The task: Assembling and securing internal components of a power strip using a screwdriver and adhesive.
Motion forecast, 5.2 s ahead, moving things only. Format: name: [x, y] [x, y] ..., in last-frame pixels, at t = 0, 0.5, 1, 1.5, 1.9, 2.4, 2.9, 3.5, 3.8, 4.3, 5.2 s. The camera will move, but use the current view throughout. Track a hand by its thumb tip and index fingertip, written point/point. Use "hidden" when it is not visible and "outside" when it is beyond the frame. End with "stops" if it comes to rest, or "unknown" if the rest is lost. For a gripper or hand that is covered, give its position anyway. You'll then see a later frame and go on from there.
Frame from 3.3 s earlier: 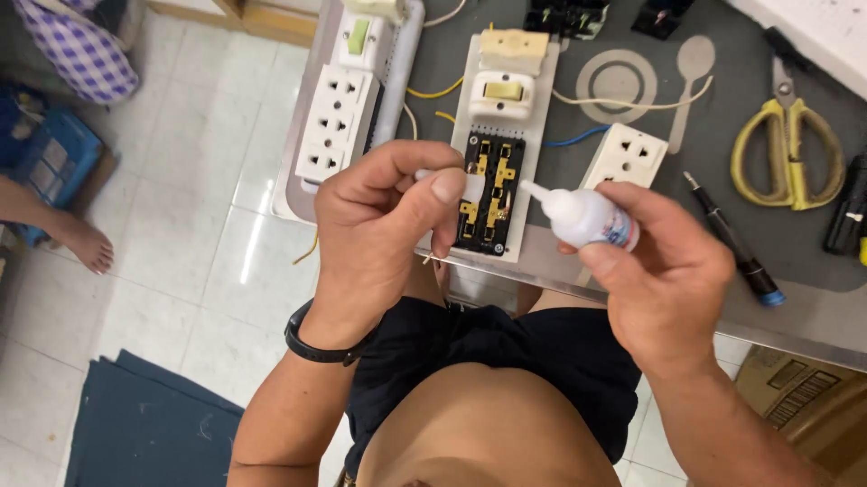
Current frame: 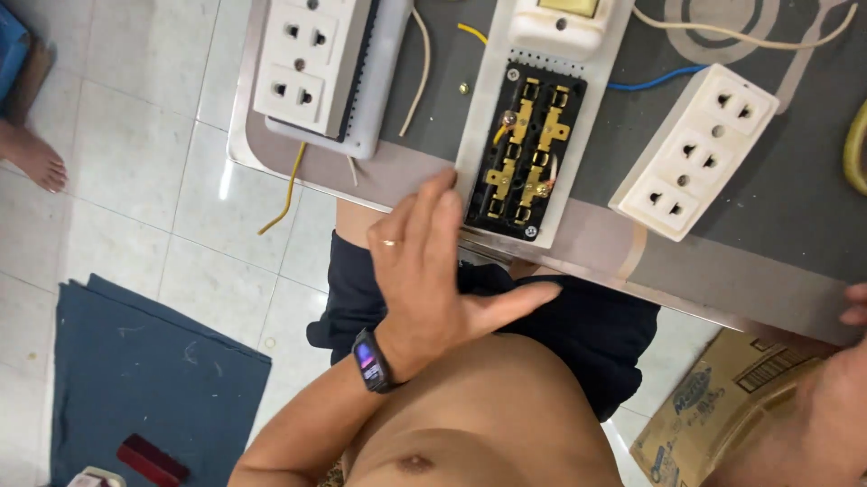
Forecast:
white three-outlet socket cover: [695, 153] [695, 153] [695, 153] [695, 153] [695, 153] [716, 207] [722, 209] [731, 213] [730, 214] [731, 215] [718, 219]
black screwdriver with blue cap: hidden [863, 222] outside outside outside outside outside [857, 290] [866, 295] outside outside
left hand: [556, 286]/[449, 193] [558, 239]/[464, 152] [536, 234]/[447, 147] [534, 257]/[442, 163] [691, 301]/[667, 215] [660, 277]/[705, 207] [681, 267]/[694, 216] [683, 270]/[699, 217] [684, 270]/[702, 218] [685, 272]/[701, 218] [675, 274]/[716, 217]
right hand: outside/[855, 305] outside/[853, 292] outside/[850, 279] outside outside outside outside outside outside outside outside

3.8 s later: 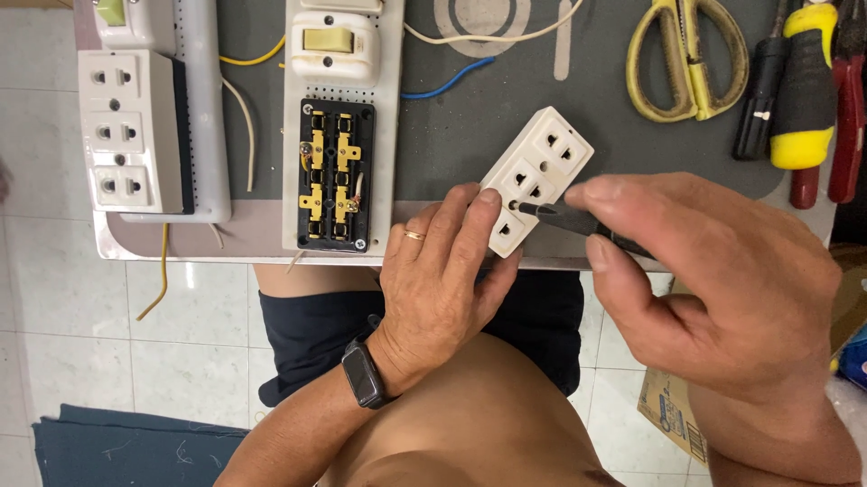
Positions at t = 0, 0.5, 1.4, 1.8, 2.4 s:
black screwdriver with blue cap: [596, 226] [608, 225] [625, 226] [635, 212] [629, 226]
right hand: [600, 215]/[598, 188] [598, 200]/[603, 175] [623, 224]/[662, 162] [637, 202]/[697, 139] [641, 217]/[681, 167]

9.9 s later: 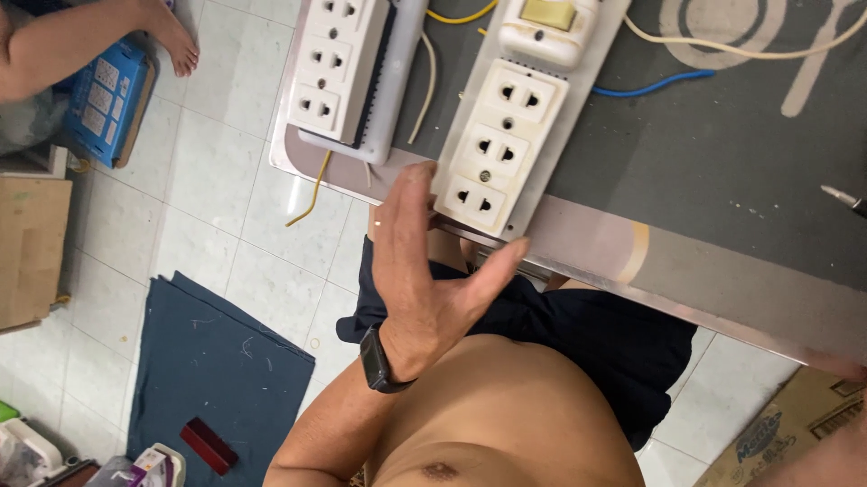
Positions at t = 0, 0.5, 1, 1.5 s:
white three-outlet socket cover: [499, 149] [482, 151] stops
black screwdriver with blue cap: hidden hidden [573, 185] [508, 175]
power strip base with switch: [531, 76] [509, 82] stops
left hand: [521, 238]/[418, 177] [501, 234]/[409, 182] [499, 231]/[423, 175] [495, 229]/[441, 188]

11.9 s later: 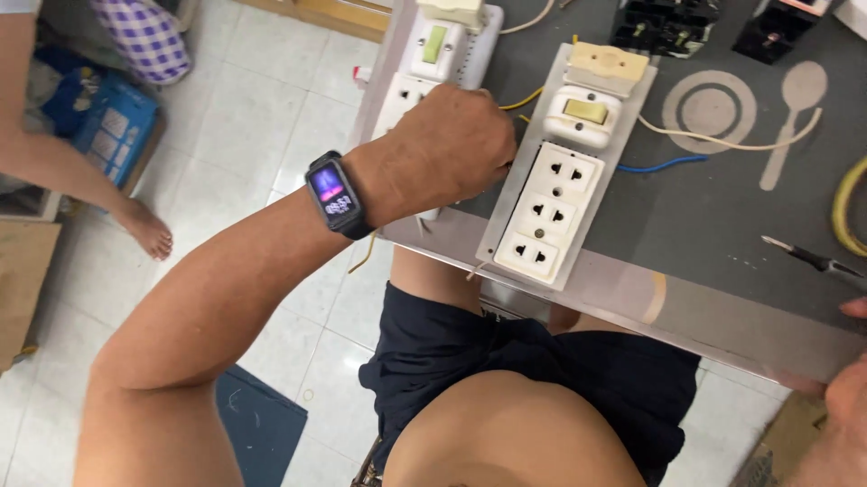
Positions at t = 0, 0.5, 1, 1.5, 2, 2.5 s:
black screwdriver with blue cap: hidden [843, 280] [825, 280] [826, 289] [825, 294] [838, 270]
small brass screw: hidden hidden [504, 158] [534, 169] [569, 183] [614, 200]
left hand: [504, 155]/[475, 163] [507, 162]/[475, 185] [473, 148]/[470, 168] [504, 165]/[500, 180] [540, 174]/[536, 200] [541, 183]/[549, 176]

